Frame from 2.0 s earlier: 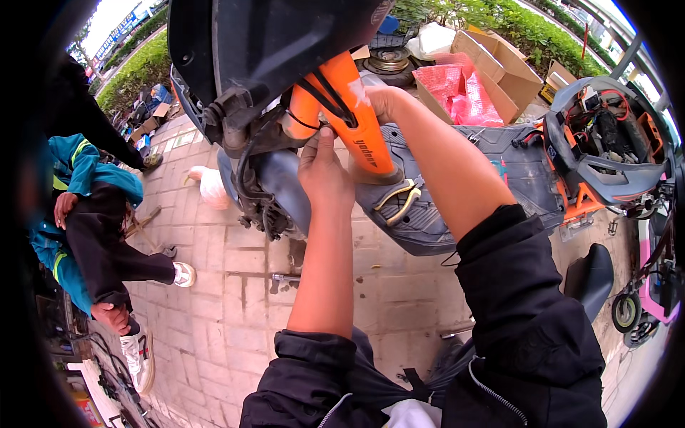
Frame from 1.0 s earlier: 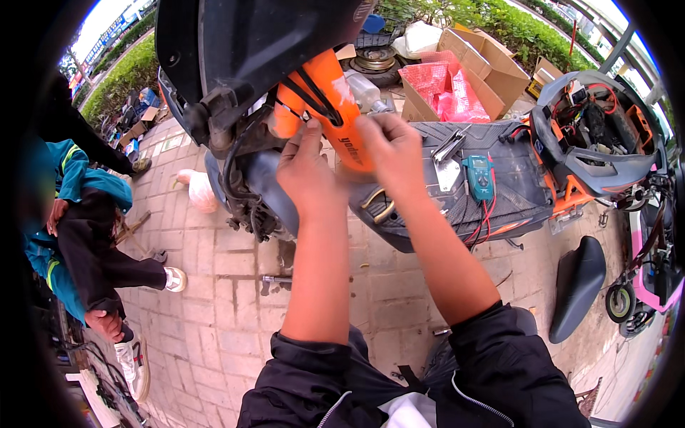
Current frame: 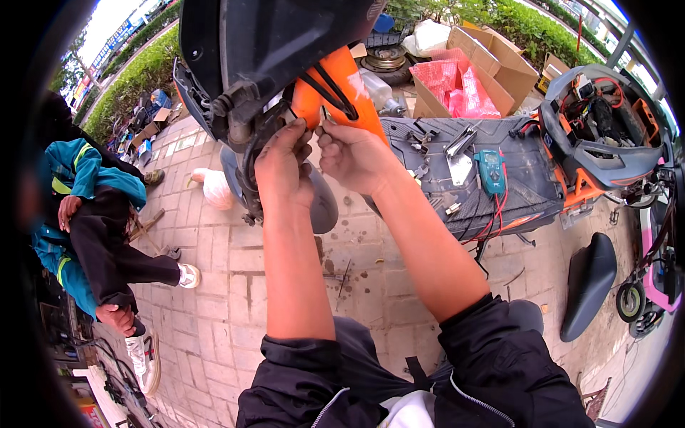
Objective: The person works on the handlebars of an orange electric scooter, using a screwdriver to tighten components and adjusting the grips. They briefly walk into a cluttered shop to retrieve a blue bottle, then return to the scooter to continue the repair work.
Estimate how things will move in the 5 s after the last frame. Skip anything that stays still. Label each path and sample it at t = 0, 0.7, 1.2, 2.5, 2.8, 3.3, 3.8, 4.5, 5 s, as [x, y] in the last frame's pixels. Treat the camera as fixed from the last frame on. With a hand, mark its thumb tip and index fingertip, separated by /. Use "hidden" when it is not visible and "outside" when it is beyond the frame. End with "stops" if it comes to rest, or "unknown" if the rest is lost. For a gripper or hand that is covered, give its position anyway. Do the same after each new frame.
black zip tie: [312, 126] [307, 126] [307, 126] [305, 115] [311, 108] [320, 107] [325, 106] [319, 106] [314, 106]
left hand: [298, 123]/[297, 122] [292, 123]/[295, 126] [293, 124]/[306, 123] [309, 121]/[311, 118] [318, 115]/[320, 113] [319, 104]/[324, 109] [306, 103]/[311, 103] [278, 99]/[302, 102] [281, 98]/[303, 100]
right hand: [330, 120]/[325, 127] [327, 120]/[320, 124] [325, 121]/[317, 120] [315, 138]/[326, 128] [332, 126]/[331, 123] [339, 128]/[354, 128] [347, 113]/[349, 128] [339, 113]/[347, 130] [332, 115]/[339, 134]

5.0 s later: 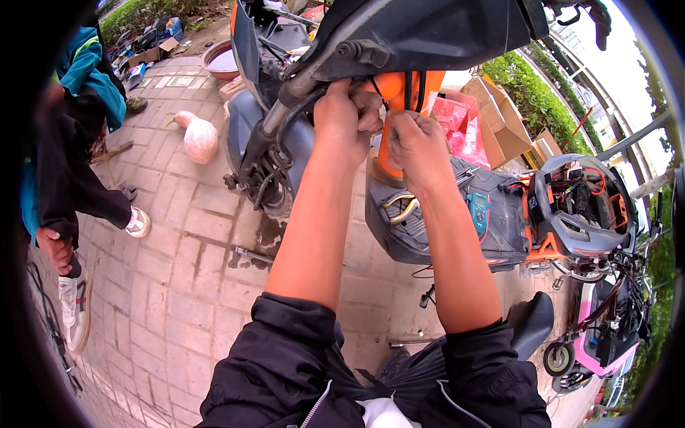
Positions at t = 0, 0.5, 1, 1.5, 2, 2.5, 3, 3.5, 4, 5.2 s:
black zip tie: [381, 97] [381, 100] [382, 106] [380, 106] [371, 103] [357, 98] [354, 96] [339, 91] [344, 90] [364, 99]
left hand: [350, 74]/[373, 87] [351, 73]/[377, 85] [351, 71]/[371, 90] [351, 70]/[369, 86] [346, 102]/[354, 107] [369, 102]/[352, 81] [359, 103]/[353, 88] [362, 100]/[346, 89] [362, 101]/[349, 81] [361, 113]/[367, 115]
right hand: [393, 113]/[394, 133] [394, 124]/[388, 139] [391, 132]/[393, 146] [389, 135]/[389, 146] [376, 117]/[375, 135] [370, 112]/[359, 123] [396, 124]/[413, 107] [391, 126]/[398, 108] [384, 130]/[395, 136] [380, 135]/[378, 150]

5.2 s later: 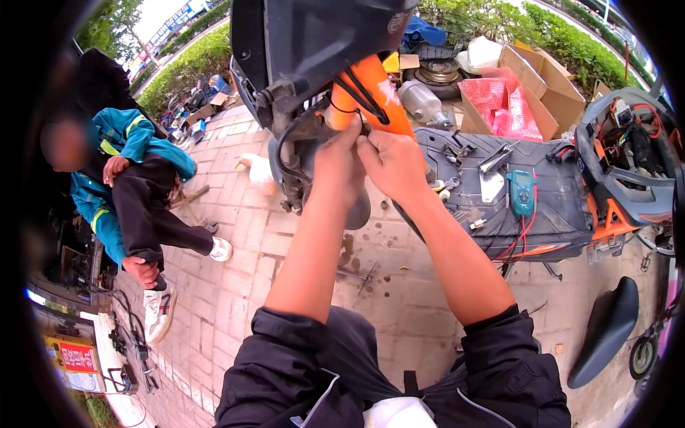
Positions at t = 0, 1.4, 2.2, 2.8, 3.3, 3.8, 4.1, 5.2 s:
yellow-handled cutting pliers: [443, 188] [447, 202] [363, 166] [363, 151] [361, 149] [362, 149] [365, 148] [361, 143]
left hand: [352, 124]/[360, 123] [370, 144]/[380, 146] [369, 146]/[377, 136] [363, 139]/[375, 133] [361, 137]/[374, 132] [374, 142]/[376, 133] [378, 146]/[372, 136] [364, 147]/[360, 130]
right hand: [364, 139]/[372, 152] [449, 203]/[452, 217] [361, 178]/[358, 174] [358, 168]/[355, 171] [355, 154]/[349, 169] [358, 161]/[355, 166] [359, 166]/[355, 175] [350, 171]/[352, 177]

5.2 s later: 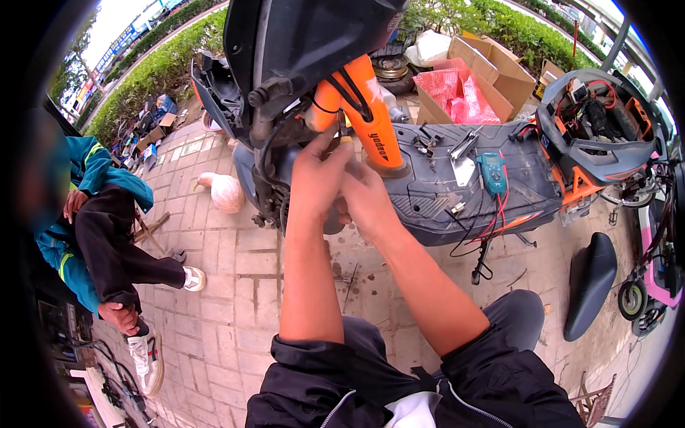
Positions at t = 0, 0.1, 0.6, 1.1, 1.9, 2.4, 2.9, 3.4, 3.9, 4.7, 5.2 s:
yellow-handled cutting pliers: [345, 144] [345, 146] [346, 141] [348, 161] [516, 184] [526, 171] [528, 173] stops
left hand: [351, 148]/[340, 132] [349, 146]/[340, 131] [350, 138]/[343, 124] [346, 139]/[340, 128] [452, 235]/[456, 222] [444, 257]/[445, 250] [446, 193]/[444, 190] [440, 209]/[446, 215] [414, 198]/[388, 204] unknown
right hand: [338, 174]/[338, 180] [337, 173]/[338, 180] [335, 165]/[333, 174] [342, 171]/[341, 178] [505, 193]/[503, 188] [513, 185]/[530, 177] [508, 177]/[521, 163] [440, 244]/[438, 237] [462, 277]/[456, 276] [638, 288]/[633, 303] [646, 232]/[637, 246]

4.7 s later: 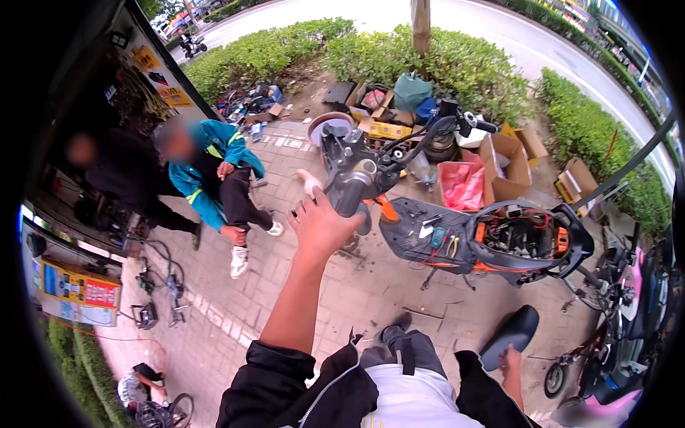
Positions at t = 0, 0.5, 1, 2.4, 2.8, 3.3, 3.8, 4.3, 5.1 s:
black scooter handlebar assembly: [394, 160] [401, 154] [384, 160] [379, 172] [376, 171] [375, 166] [379, 172] [391, 161] [381, 162]
left hand: [361, 216]/[312, 188] [363, 221]/[335, 210] [345, 221]/[302, 207] [357, 229]/[319, 215] [362, 225]/[324, 210] [365, 222]/[327, 209] [349, 228]/[317, 220] [349, 217]/[328, 219] [341, 218]/[316, 211]
right hand: [511, 344]/[504, 351] [507, 304]/[501, 309] [408, 195]/[403, 202] [375, 174]/[368, 173] [369, 168]/[371, 169] [367, 161]/[374, 168] [376, 163]/[373, 162] [493, 132]/[492, 132] [469, 136]/[471, 113]

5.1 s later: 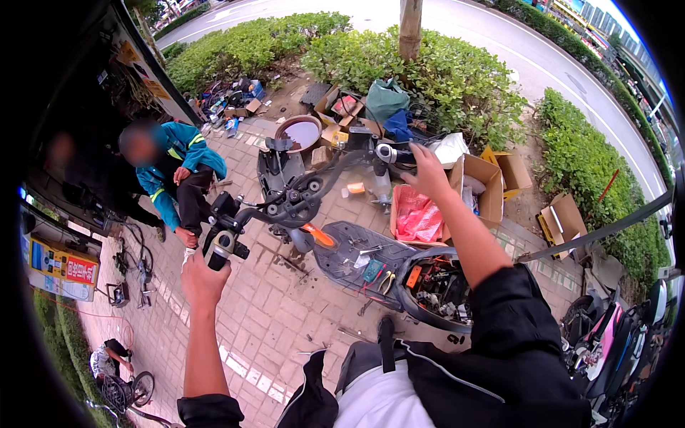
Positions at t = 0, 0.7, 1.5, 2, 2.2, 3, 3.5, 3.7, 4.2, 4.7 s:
black scooter handlebar assembly: [296, 196] [300, 197] [297, 198] [295, 199] [292, 197] [290, 207] [298, 206] [302, 204] [287, 207] [274, 213]
left hand: [227, 263]/[207, 253] [230, 265]/[204, 246] [229, 267]/[204, 247] [258, 284]/[230, 265] [278, 293]/[245, 271] [319, 307]/[295, 283] [240, 359]/[244, 357] [258, 408]/[264, 409] [266, 420]/[270, 420] outside
right hand: [406, 174]/[413, 145] [402, 165]/[402, 147] [401, 157]/[399, 130] [374, 249]/[386, 231] [360, 281]/[369, 263] [321, 311]/[324, 313] [319, 307]/[324, 301] [325, 306]/[330, 296] [290, 278]/[296, 260] [249, 295]/[251, 291]

